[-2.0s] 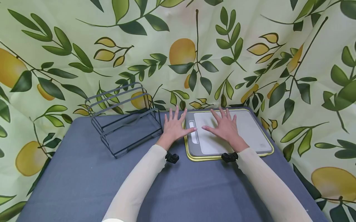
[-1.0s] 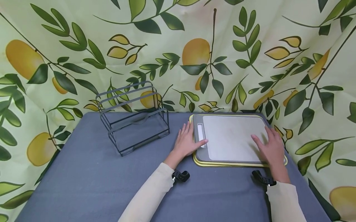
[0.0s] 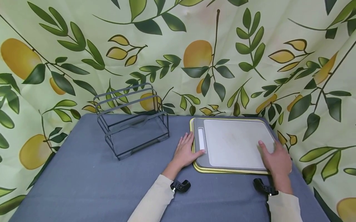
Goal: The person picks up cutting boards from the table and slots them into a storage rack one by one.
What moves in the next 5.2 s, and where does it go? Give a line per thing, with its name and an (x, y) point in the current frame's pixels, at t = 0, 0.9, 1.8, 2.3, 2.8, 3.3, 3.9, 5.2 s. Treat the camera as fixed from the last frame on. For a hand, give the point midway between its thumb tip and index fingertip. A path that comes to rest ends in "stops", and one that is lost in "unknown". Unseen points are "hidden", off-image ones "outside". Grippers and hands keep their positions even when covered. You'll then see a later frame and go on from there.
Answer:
white cutting board with gray border and handle: (235, 144) (232, 144) (231, 144) (231, 144) (230, 144) (228, 144) (226, 144) (223, 144)
left hand: (200, 142) (197, 143) (195, 141) (195, 139) (194, 139) (193, 140) (191, 140) (190, 137)
right hand: (274, 142) (272, 144) (273, 147) (272, 147) (271, 147) (270, 147) (271, 148) (267, 149)

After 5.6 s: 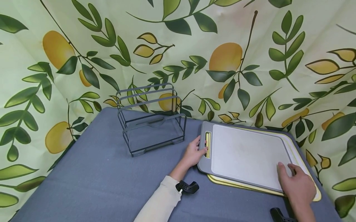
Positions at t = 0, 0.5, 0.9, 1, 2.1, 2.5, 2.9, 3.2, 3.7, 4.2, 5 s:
right hand: (292, 167) (294, 167) (293, 166) (291, 166) (290, 165) (293, 163) (296, 163) stops

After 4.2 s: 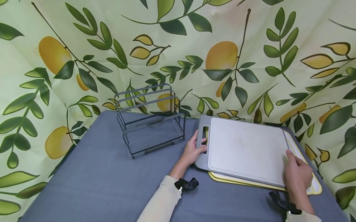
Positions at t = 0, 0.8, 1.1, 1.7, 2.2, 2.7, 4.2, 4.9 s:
white cutting board with gray border and handle: (241, 150) (241, 148) (242, 148) (242, 148) (244, 147) (246, 147) (251, 145) (251, 146)
left hand: (204, 139) (204, 138) (204, 138) (207, 140) (208, 142) (209, 145) (208, 134) (208, 135)
right hand: (296, 155) (296, 156) (297, 155) (298, 156) (297, 156) (299, 160) (309, 165) (310, 165)

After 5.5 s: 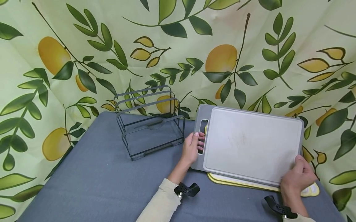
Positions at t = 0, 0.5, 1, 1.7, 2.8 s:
white cutting board with gray border and handle: (246, 144) (245, 142) (243, 142) (243, 141) (240, 140)
left hand: (203, 134) (199, 133) (198, 134) (198, 135) (193, 133)
right hand: (301, 159) (299, 161) (297, 159) (299, 161) (290, 153)

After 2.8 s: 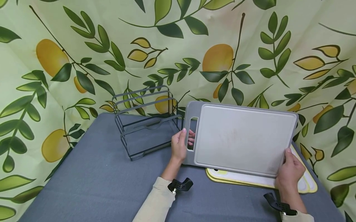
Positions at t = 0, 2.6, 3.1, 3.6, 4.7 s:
white cutting board with gray border and handle: (238, 138) (238, 137) (238, 135) (237, 132) (215, 120)
left hand: (191, 132) (187, 131) (186, 130) (184, 127) (160, 113)

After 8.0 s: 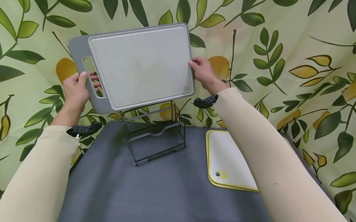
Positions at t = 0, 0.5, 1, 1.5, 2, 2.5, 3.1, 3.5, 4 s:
white cutting board with gray border and handle: (135, 68) (130, 66) (129, 67) (127, 72) (127, 74) (128, 78) (133, 86) (135, 90) (137, 94)
left hand: (89, 72) (85, 68) (84, 69) (81, 73) (81, 76) (84, 81) (89, 88) (92, 93) (94, 96)
right hand: (190, 61) (187, 61) (185, 63) (183, 66) (182, 68) (181, 71) (183, 80) (183, 84) (184, 87)

